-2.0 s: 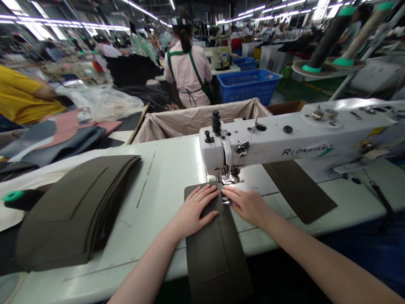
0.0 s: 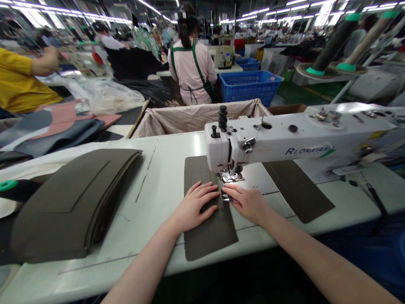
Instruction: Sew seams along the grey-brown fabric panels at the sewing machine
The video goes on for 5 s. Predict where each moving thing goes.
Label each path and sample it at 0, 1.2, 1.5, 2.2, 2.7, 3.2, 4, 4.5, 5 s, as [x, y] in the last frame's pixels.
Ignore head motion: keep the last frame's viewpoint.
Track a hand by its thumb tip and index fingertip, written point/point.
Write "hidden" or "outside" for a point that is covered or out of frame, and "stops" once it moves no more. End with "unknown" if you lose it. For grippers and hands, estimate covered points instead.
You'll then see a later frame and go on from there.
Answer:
grey-brown fabric panel: [208, 205] [198, 163] [197, 159] [196, 156] [196, 156] [197, 155] [199, 153] [181, 178] [143, 232]
left hand: [215, 207]/[222, 194] [213, 201]/[219, 189] [213, 199]/[217, 184] [216, 199]/[217, 180] [215, 199]/[215, 179] [203, 187]/[199, 173] [203, 163]/[196, 159] unknown

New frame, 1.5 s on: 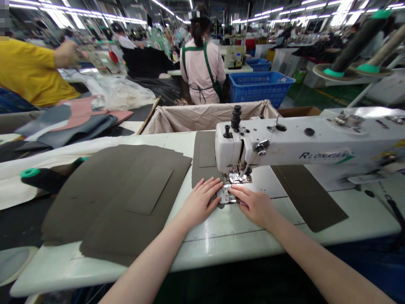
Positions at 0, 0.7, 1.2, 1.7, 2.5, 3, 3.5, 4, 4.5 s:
grey-brown fabric panel: [205, 158] [204, 155] [205, 155] [205, 154] [207, 152] [189, 176] [152, 226] [181, 286] [199, 257]
small metal thread snips: [233, 200] [233, 201] [233, 200] [234, 201] [235, 203] [236, 202] [240, 201] [303, 240] [320, 278]
left hand: [220, 199]/[225, 185] [222, 200]/[224, 180] [222, 200]/[223, 179] [210, 186]/[207, 172] [211, 162]/[204, 158] unknown
right hand: [242, 202]/[230, 191] [242, 202]/[229, 191] [242, 202]/[229, 191] [242, 203]/[230, 192] [243, 204]/[232, 195] [243, 204]/[233, 196] [245, 203]/[236, 195] [296, 236]/[283, 224] [309, 276]/[303, 277]

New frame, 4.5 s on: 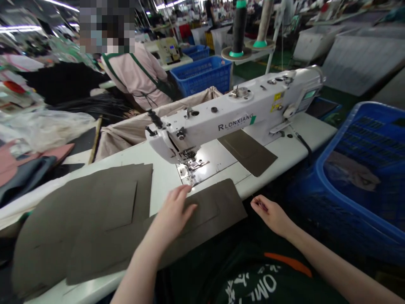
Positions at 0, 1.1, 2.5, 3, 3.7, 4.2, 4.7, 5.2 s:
grey-brown fabric panel: [168, 232] [197, 215] [186, 218] [108, 226] [66, 234] [56, 240] [57, 238] [23, 257]
stack of grey-brown fabric panels: [82, 224] [82, 224] [82, 224] [82, 224] [69, 240] [64, 244] [75, 236] [48, 252]
small metal thread snips: [259, 204] [255, 196] [217, 219] [140, 208] [116, 199] [99, 199] [85, 207] [68, 216]
left hand: [197, 208]/[196, 189] [244, 198]/[244, 199] [170, 232]/[160, 238] [91, 215]/[53, 229] [53, 223]/[43, 225] [5, 229]/[41, 237] [24, 229]/[47, 228] [16, 225]/[35, 231]
right hand: [252, 207]/[252, 209] [258, 198]/[254, 201] [213, 222]/[219, 228] [133, 214]/[135, 217] [108, 206]/[111, 210] [81, 211]/[85, 211] unknown

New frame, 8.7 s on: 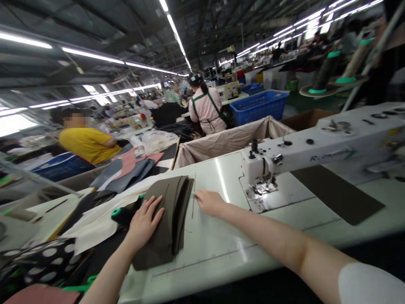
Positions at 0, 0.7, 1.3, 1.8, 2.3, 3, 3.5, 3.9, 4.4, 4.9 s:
grey-brown fabric panel: [339, 193] [375, 204] outside [290, 247] [279, 217] [272, 213] [271, 209] [271, 212] [271, 212] [267, 207]
small metal thread snips: [195, 196] [396, 251] [299, 270] [270, 217] stops
left hand: [161, 211]/[160, 198] [312, 238]/[310, 220] [255, 251]/[260, 230] [260, 225]/[259, 210] [258, 214]/[257, 199] [257, 206]/[257, 194] [257, 206]/[257, 194] [257, 205]/[256, 193] [257, 206]/[258, 198] [256, 207]/[258, 198]
right hand: [200, 202]/[196, 201] [401, 256]/[373, 241] [300, 283]/[285, 273] [274, 216]/[260, 206] [273, 214]/[260, 202] stops

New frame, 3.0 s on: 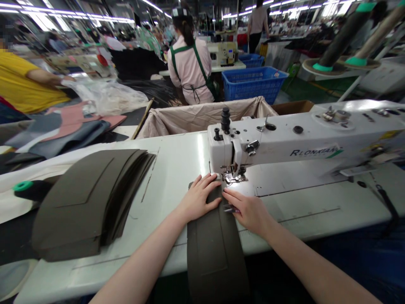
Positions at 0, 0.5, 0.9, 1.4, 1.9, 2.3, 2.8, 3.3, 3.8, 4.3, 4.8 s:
grey-brown fabric panel: [215, 241] [215, 234] [215, 237] [214, 239] [211, 228] [212, 214] [208, 200] [203, 181] [200, 169] [198, 160] [197, 158]
left hand: [219, 199]/[223, 185] [219, 199]/[223, 185] [220, 197]/[222, 184] [219, 199]/[222, 190] [218, 200]/[223, 190] [218, 198]/[223, 189] [217, 197]/[223, 189] [215, 195]/[223, 189] [215, 193]/[222, 188] stops

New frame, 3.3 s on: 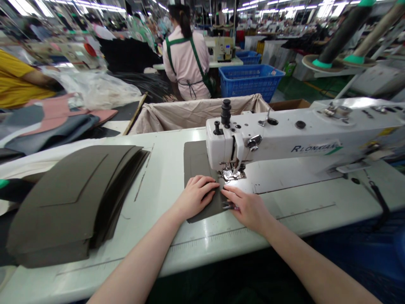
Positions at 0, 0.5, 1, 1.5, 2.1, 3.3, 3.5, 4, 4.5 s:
grey-brown fabric panel: [202, 177] [199, 165] [198, 155] [198, 153] [197, 154] [168, 146] [108, 167] [213, 243] [232, 235]
small metal thread snips: [229, 207] [229, 207] [230, 206] [229, 205] [230, 205] [228, 205] [228, 206] [262, 247] [328, 243]
left hand: [213, 192]/[220, 186] [212, 191]/[220, 185] [212, 189]/[219, 181] [211, 189]/[218, 178] [211, 189]/[217, 178] [148, 160]/[152, 156] [6, 185]/[31, 169] [145, 276]/[169, 270] [268, 255]/[281, 231]
right hand: [234, 207]/[222, 192] [235, 208]/[222, 192] [236, 207]/[223, 193] [236, 207]/[223, 194] [236, 207]/[223, 194] [234, 209]/[223, 198] [236, 208]/[224, 199] [267, 247]/[246, 231] [326, 246]/[318, 251]

